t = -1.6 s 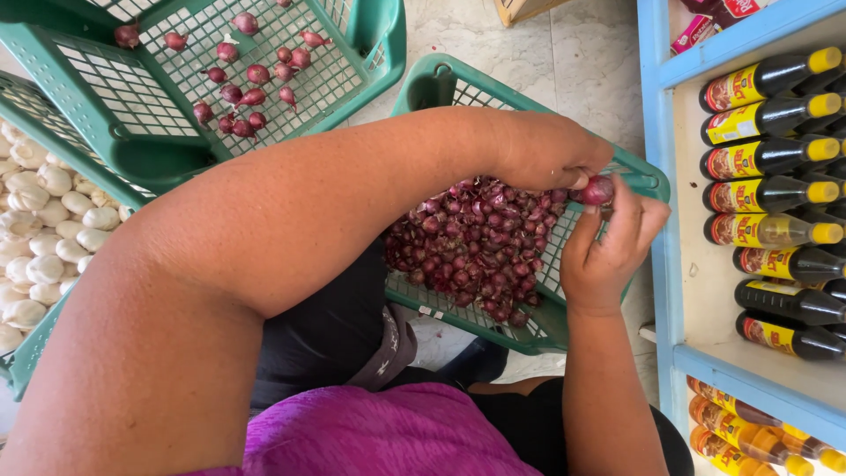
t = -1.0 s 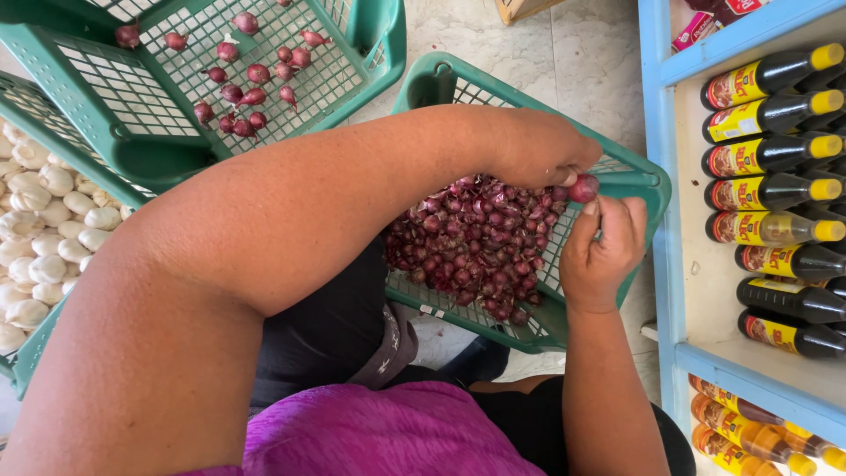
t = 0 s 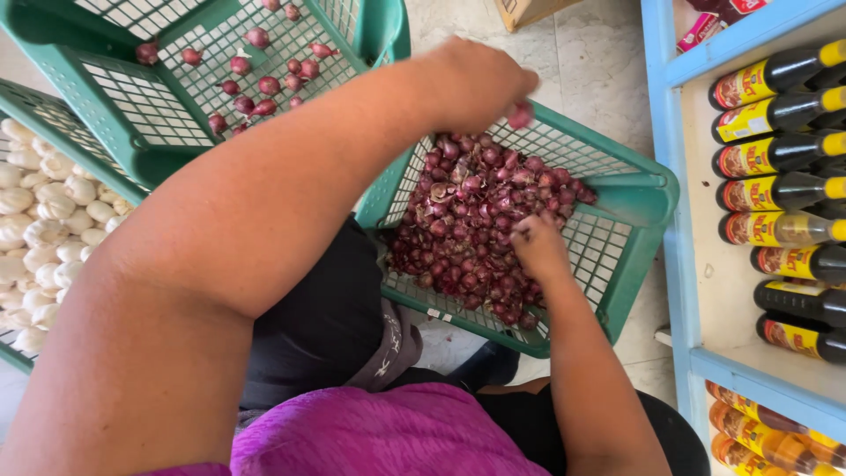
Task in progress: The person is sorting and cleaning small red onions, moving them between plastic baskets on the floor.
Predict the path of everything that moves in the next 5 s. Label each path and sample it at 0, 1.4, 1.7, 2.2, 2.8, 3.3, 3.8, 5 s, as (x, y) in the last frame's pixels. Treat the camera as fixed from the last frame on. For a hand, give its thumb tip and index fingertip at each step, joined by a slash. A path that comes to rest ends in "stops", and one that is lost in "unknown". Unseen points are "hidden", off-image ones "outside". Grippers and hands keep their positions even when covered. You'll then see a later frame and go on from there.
small red onion: (520, 115) (342, 78) stops
small red onion: hidden hidden (561, 219) (529, 199) (515, 207) (535, 206) (547, 209) (546, 191)
left hand: (498, 104)/(511, 99) (505, 136)/(520, 134) (519, 157)/(532, 151) (531, 185)/(546, 179) (528, 196)/(549, 192) (534, 205)/(560, 194) (540, 218)/(564, 202) (543, 192)/(565, 178)
right hand: (514, 235)/(520, 225) (558, 199)/(551, 205) (596, 189)/(561, 210) (548, 198)/(541, 187) (552, 195)/(532, 200) (555, 197)/(557, 194) (554, 190)/(557, 194) (576, 186)/(561, 189)

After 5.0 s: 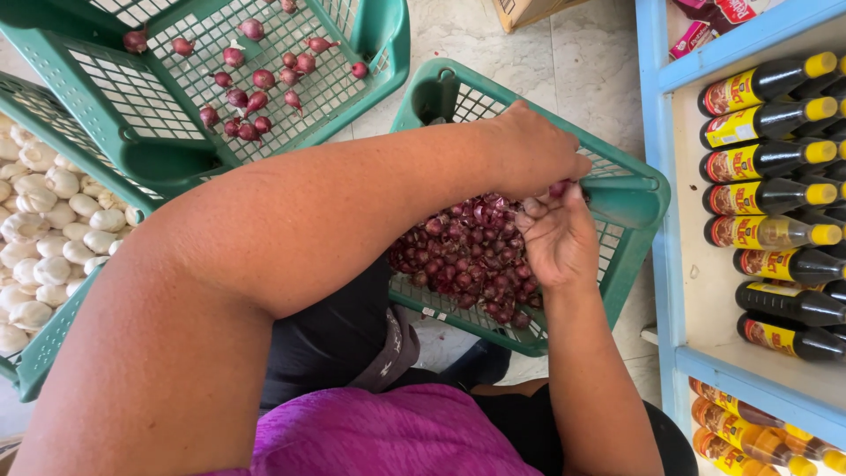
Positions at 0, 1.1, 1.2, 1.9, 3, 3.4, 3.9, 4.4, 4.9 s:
small red onion: (558, 189) hidden hidden (266, 64) stops
small red onion: hidden hidden hidden (515, 205) (537, 202) (546, 193) (544, 185) (549, 181) (551, 177)
left hand: (542, 192)/(563, 179) (355, 56)/(372, 13) (354, 51)/(377, 12) (460, 119)/(487, 98) (521, 191)/(535, 191) (533, 193)/(545, 186) (527, 194)/(548, 180) (527, 189)/(553, 177) (536, 185)/(547, 172)
right hand: (574, 187)/(559, 190) (476, 256)/(485, 236) (472, 257)/(479, 236) (494, 205)/(502, 198) (556, 191)/(548, 190) (558, 189)/(556, 186) (546, 195)/(538, 185) (543, 196)/(539, 195) (542, 191)/(537, 182)

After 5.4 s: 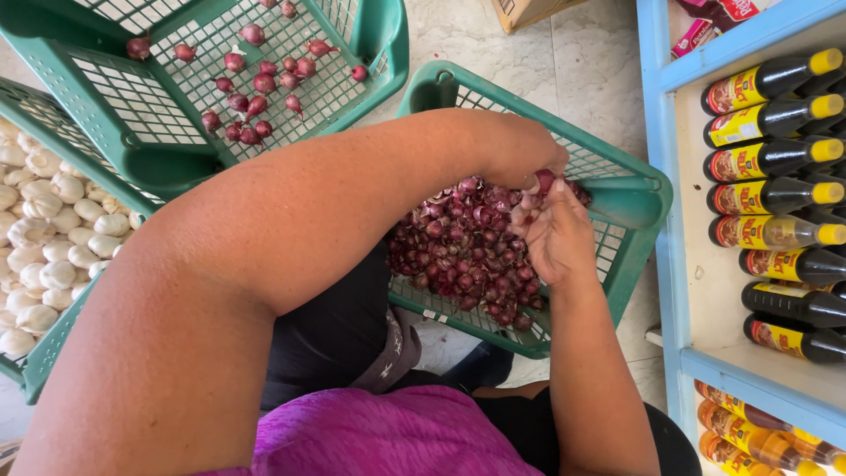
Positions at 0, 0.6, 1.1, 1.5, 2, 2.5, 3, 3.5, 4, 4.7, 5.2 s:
small red onion: (543, 181) (545, 178) hidden hidden hidden hidden hidden (344, 63) stops
small red onion: hidden hidden hidden hidden hidden hidden (489, 216) (519, 221) (516, 212) hidden hidden
left hand: (529, 189)/(548, 179) (531, 193)/(536, 181) (486, 155)/(491, 143) (318, 54)/(332, 35) (347, 65)/(375, 38) (385, 80)/(406, 57) (417, 98)/(436, 75) (471, 139)/(497, 121) (498, 194)/(524, 179) (441, 152)/(464, 132) (422, 147)/(442, 125)
right hand: (559, 182)/(538, 187) (534, 199)/(533, 198) (482, 197)/(485, 186) (440, 272)/(437, 262) (420, 294)/(413, 270) (498, 253)/(499, 245) (479, 214)/(485, 209) (499, 215)/(507, 213) (507, 207)/(504, 207) (463, 248)/(471, 242) (446, 156)/(448, 144)

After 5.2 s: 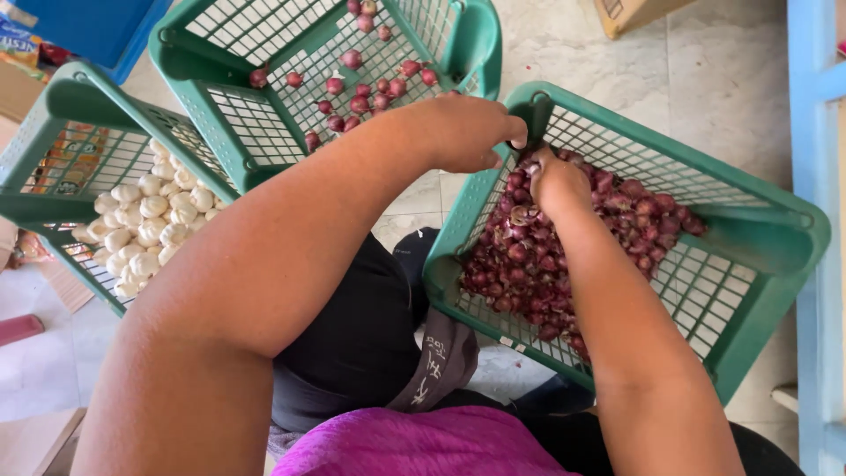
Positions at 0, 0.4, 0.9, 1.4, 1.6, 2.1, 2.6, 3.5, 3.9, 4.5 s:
left hand: (493, 168)/(517, 143) (474, 177)/(493, 156) (470, 165)/(487, 148) (472, 181)/(488, 164) (473, 185)/(490, 167) (473, 186)/(491, 167) (470, 185)/(487, 168) (472, 189)/(491, 172) stops
right hand: (532, 166)/(535, 153) (512, 158)/(518, 165) (513, 143)/(514, 152) (527, 139)/(530, 144) (529, 144)/(529, 146) (517, 148)/(518, 156) (510, 164)/(505, 151) (513, 184)/(511, 163) (529, 185)/(530, 185) (516, 178)/(507, 172)

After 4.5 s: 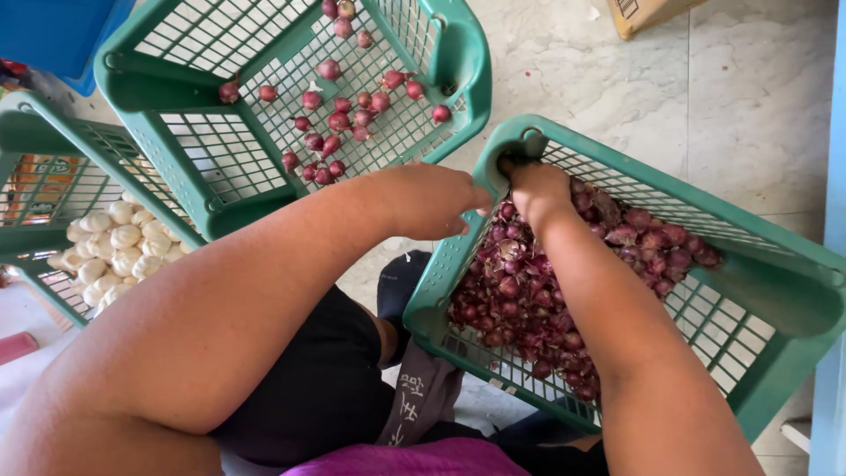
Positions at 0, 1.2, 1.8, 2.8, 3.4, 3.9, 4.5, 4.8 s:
right hand: (524, 188)/(514, 178) (517, 176)/(518, 182) (522, 176)/(518, 180) (522, 185)/(520, 188) (524, 177)/(521, 179) (524, 199)/(522, 177) (520, 183)/(518, 177) (524, 169)/(527, 169)

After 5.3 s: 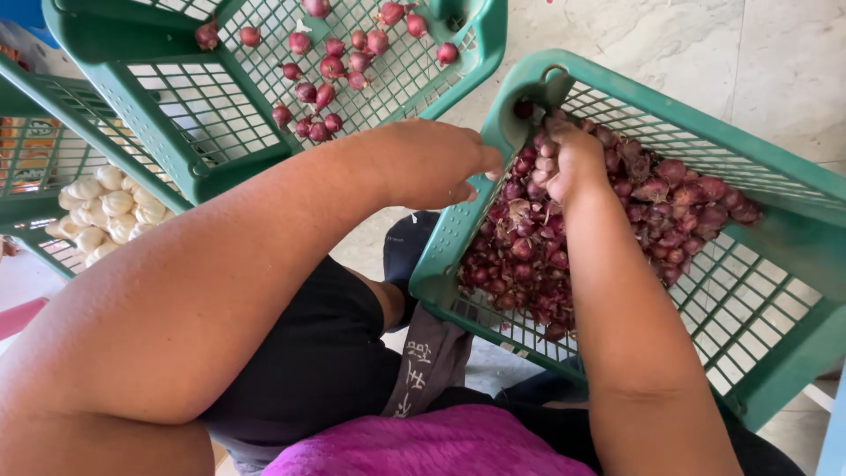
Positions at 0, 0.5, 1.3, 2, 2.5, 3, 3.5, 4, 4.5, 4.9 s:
small red onion: hidden hidden hidden (684, 244) (654, 235) (640, 252) (637, 247) (653, 277) (637, 204) hidden
left hand: (470, 203)/(497, 179) (473, 203)/(500, 178) (500, 185)/(533, 152) (605, 242)/(647, 221) (623, 256)/(667, 236) (621, 276)/(664, 244) (618, 271)/(656, 239) (669, 289)/(662, 257) (622, 207)/(629, 191) (375, 25)/outside
right hand: (548, 132)/(546, 122) (528, 146)/(532, 122) (571, 260)/(562, 233) (703, 241)/(686, 247) (681, 199)/(636, 225) (632, 227)/(631, 209) (654, 245)/(638, 211) (686, 256)/(647, 242) (625, 226)/(616, 205) (601, 249)/(627, 218)

